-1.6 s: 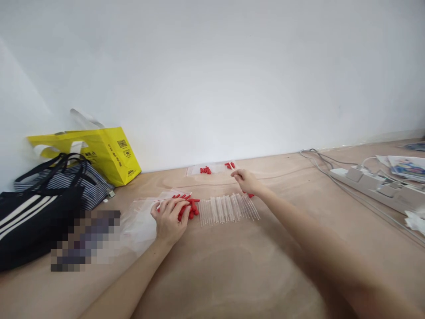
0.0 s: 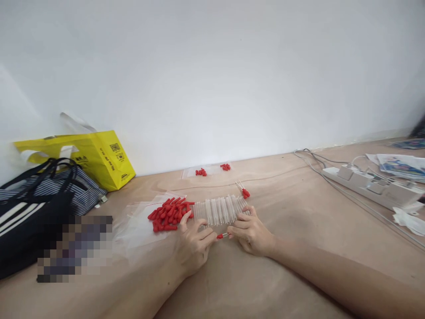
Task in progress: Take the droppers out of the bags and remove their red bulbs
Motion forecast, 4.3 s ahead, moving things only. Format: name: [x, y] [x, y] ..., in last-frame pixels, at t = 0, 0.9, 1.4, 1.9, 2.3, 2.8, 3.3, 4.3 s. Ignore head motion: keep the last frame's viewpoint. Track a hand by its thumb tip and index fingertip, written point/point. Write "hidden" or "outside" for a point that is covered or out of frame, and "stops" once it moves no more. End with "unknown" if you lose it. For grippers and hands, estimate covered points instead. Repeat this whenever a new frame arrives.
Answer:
red rubber bulb: [219, 237] [164, 208] [167, 196] hidden hidden hidden hidden hidden
clear glass dropper tube: [229, 234] [238, 206] hidden hidden hidden hidden hidden hidden
red rubber bulb: hidden hidden [245, 194] [246, 195] [243, 196] [212, 223] [216, 226] [182, 209]
clear glass dropper tube: hidden hidden [239, 186] [239, 186] [237, 179] [225, 220] [227, 226] [235, 205]
left hand: [214, 235]/[215, 241] [168, 209]/[170, 199] [172, 197]/[173, 190] [179, 200]/[181, 197] [209, 225]/[213, 224] [212, 226]/[215, 226] [216, 228]/[219, 225] [185, 214]/[190, 204]
right hand: [233, 231]/[230, 235] [241, 204]/[237, 206] [250, 185]/[248, 186] [238, 189]/[244, 188] [238, 187]/[240, 190] [232, 219]/[231, 219] [226, 226]/[223, 225] [236, 201]/[230, 198]

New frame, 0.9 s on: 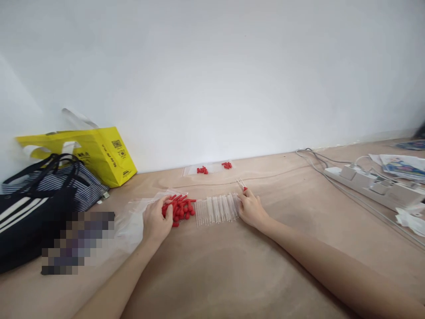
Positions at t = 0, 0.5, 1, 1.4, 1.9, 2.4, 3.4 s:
red rubber bulb: [166, 205] [168, 194] hidden hidden hidden hidden hidden
red rubber bulb: hidden [246, 192] [247, 193] [244, 194] [214, 221] [218, 224] [184, 206]
clear glass dropper tube: hidden [240, 184] [240, 185] [238, 178] [226, 218] [228, 224] [236, 203]
left hand: [170, 206]/[172, 197] [174, 194]/[174, 187] [181, 197]/[182, 195] [210, 223]/[214, 222] [213, 223]/[217, 223] [217, 225]/[221, 222] [186, 211]/[192, 202]
right hand: [242, 203]/[238, 204] [251, 183]/[249, 185] [240, 187]/[245, 187] [239, 186]/[241, 189] [233, 217]/[232, 217] [227, 224]/[225, 223] [237, 199]/[231, 196]

